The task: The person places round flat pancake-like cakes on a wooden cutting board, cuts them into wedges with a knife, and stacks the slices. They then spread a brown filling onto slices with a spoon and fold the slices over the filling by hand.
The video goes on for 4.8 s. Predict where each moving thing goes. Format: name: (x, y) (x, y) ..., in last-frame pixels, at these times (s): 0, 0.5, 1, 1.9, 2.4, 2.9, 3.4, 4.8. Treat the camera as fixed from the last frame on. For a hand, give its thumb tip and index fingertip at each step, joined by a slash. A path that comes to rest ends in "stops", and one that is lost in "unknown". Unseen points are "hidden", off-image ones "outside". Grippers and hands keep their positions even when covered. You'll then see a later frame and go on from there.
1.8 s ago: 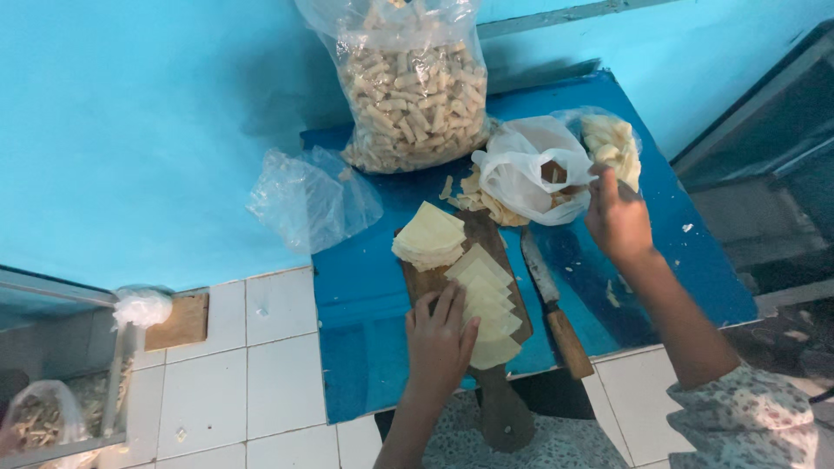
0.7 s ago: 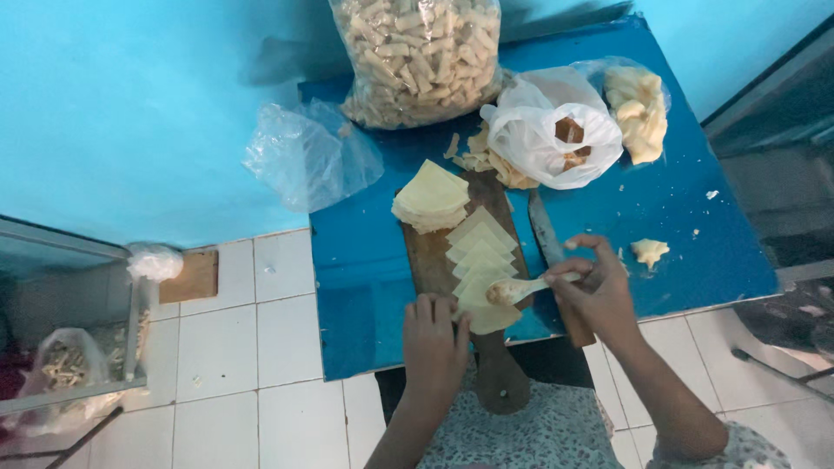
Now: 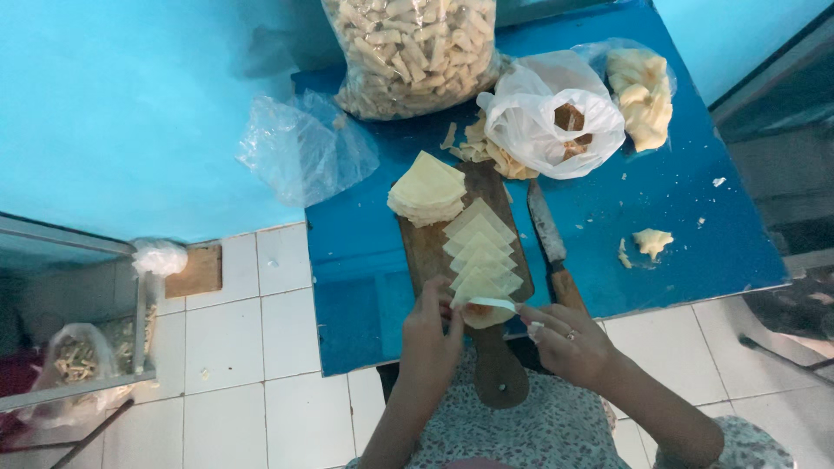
small pale plastic spoon: (503, 305) (529, 277) (615, 145) stops
left hand: (462, 307)/(449, 282) (462, 306)/(456, 288) (467, 310)/(465, 292) (480, 316)/(480, 300) (479, 344)/(479, 318) (468, 337)/(477, 316) (472, 327)/(480, 314) (475, 312)/(471, 306)
right hand: (532, 328)/(537, 326) (565, 296)/(589, 280) (622, 148)/(656, 108) (499, 326)/(519, 308) (499, 345)/(514, 312) (503, 348)/(503, 320) (499, 324)/(508, 283) (493, 315)/(490, 280)

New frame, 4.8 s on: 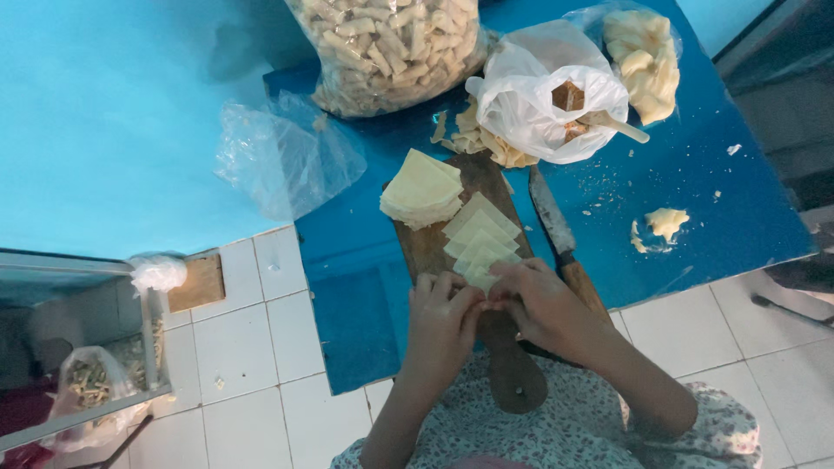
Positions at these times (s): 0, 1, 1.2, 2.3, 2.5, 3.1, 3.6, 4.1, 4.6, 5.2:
small pale plastic spoon: (616, 125) (616, 125) (616, 125) (616, 125) (616, 125) (616, 125) (616, 125) (616, 125) (616, 125) (590, 124)
thin pale pancake wedge: (489, 296) (482, 292) (489, 294) (487, 290) (485, 285) (487, 277) (501, 275) (482, 213) hidden hidden
left hand: (483, 306)/(479, 301) (477, 307)/(473, 292) (477, 299)/(473, 289) (483, 297)/(460, 252) (483, 296)/(461, 249) (489, 288)/(464, 243) (499, 282)/(483, 255) (480, 270)/(459, 240) (482, 269)/(457, 247) (483, 288)/(468, 279)
right hand: (502, 306)/(496, 271) (496, 302)/(489, 282) (504, 310)/(501, 299) (507, 300)/(497, 277) (495, 287)/(489, 261) (503, 268)/(500, 239) (512, 267)/(508, 213) (503, 226)/(481, 140) outside (578, 133)/(591, 110)

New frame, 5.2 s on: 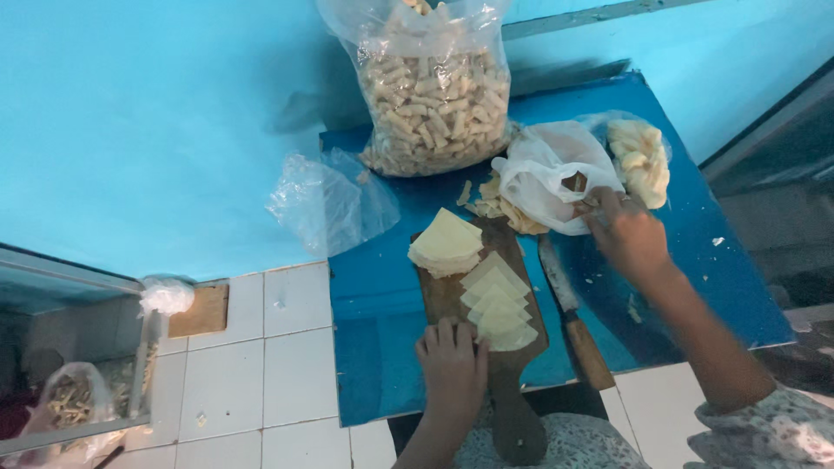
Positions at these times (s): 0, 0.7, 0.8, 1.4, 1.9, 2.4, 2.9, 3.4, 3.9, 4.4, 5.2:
small pale plastic spoon: (593, 205) (607, 197) (602, 192) (608, 203) (629, 217) (532, 330) (514, 344) (509, 354) (604, 270) (612, 212) (612, 212)
left hand: (486, 345)/(472, 334) (475, 340)/(464, 318) (476, 344)/(465, 320) (467, 348)/(458, 322) (471, 345)/(458, 319) (470, 351)/(457, 319) (479, 348)/(463, 318) (474, 352)/(460, 323) (478, 354)/(466, 325) (481, 359)/(468, 331) (484, 361)/(476, 337)
right hand: (582, 211)/(594, 193) (610, 194)/(631, 166) (607, 193)/(619, 168) (616, 186)/(657, 151) (634, 206)/(679, 173) (543, 326)/(565, 287) (538, 364)/(538, 351) (534, 386)/(538, 379) (616, 284)/(657, 275) (591, 257)/(630, 213) (520, 356)/(539, 318)

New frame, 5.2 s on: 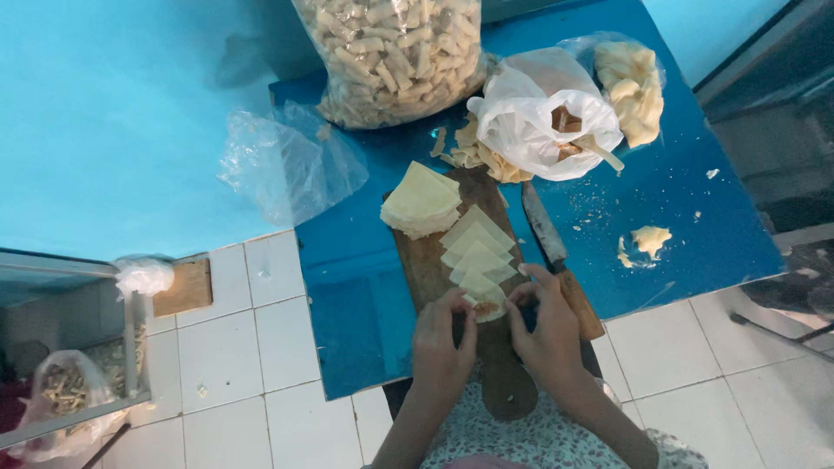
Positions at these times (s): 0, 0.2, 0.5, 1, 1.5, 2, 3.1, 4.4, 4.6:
left hand: (473, 315)/(464, 294) (474, 317)/(469, 301) (474, 318)/(473, 301) (477, 331)/(475, 312) (466, 332)/(474, 308) (472, 327)/(474, 311) (472, 313)/(472, 305) stops
right hand: (509, 306)/(526, 268) (503, 310)/(527, 270) (498, 316)/(522, 283) (493, 335)/(499, 304) (497, 335)/(495, 303) (493, 322)/(489, 307) (490, 326)/(487, 298) (492, 313)/(483, 290) (491, 314)/(485, 283)

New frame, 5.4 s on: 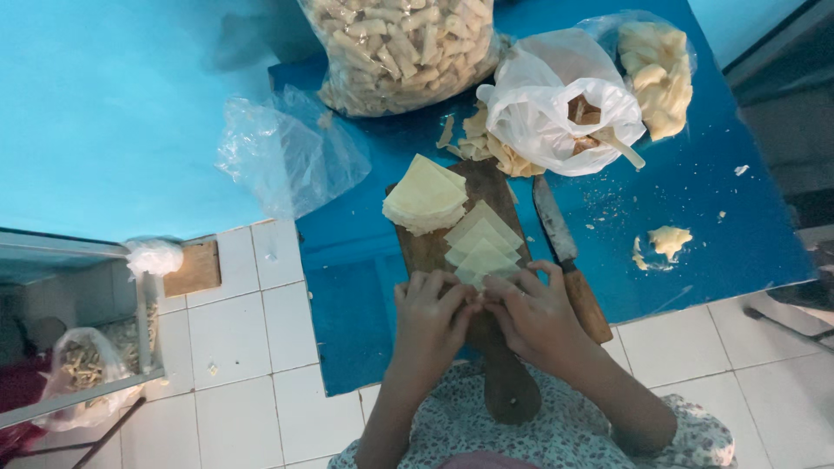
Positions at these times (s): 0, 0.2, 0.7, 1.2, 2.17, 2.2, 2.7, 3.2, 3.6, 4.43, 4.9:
small pale plastic spoon: (620, 146) (620, 146) (620, 146) (620, 146) (620, 146) (620, 146) (620, 146) (614, 141) (603, 111) (635, 121) (638, 124)
thin pale pancake wedge: (478, 293) (478, 294) (488, 292) (477, 280) (489, 276) (490, 271) hidden hidden hidden hidden hidden
thin pale pancake wedge: (483, 267) (483, 267) (483, 267) (483, 267) (483, 267) (483, 267) (483, 267) (483, 267) (483, 267) (485, 282) (487, 284)
left hand: (473, 305)/(471, 295) (471, 305)/(473, 293) (474, 298)/(473, 290) (464, 282)/(460, 262) (488, 284)/(471, 258) (485, 282)/(467, 254) (481, 267)/(466, 244) (480, 267)/(462, 257) (469, 268)/(465, 258) (462, 268)/(458, 265) (462, 270)/(458, 264)
right hand: (494, 305)/(487, 282) (495, 307)/(487, 282) (498, 306)/(493, 290) (498, 288)/(486, 259) (498, 273)/(497, 204) (499, 266)/(499, 194) outside (614, 141)/(639, 114) (625, 123)/(618, 88) (660, 98)/(699, 74) (662, 96)/(705, 72)

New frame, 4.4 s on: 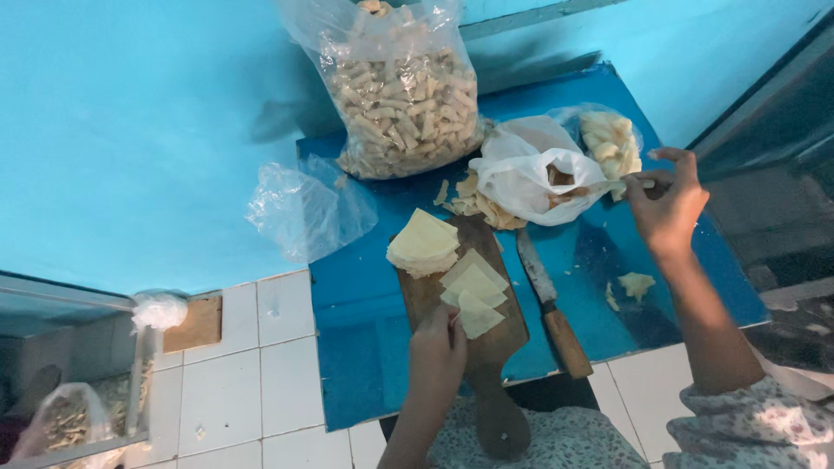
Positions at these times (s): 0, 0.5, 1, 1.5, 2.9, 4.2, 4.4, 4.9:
small pale plastic spoon: (606, 188) (609, 190) (561, 265) (494, 317) (595, 192) (497, 331) (497, 332) (609, 204)
right hand: (625, 169)/(654, 150) (627, 168)/(658, 149) (597, 252)/(615, 225) (530, 327)/(544, 303) (614, 176)/(640, 158) (538, 354)/(531, 343) (541, 358)/(522, 345) (631, 213)/(659, 198)

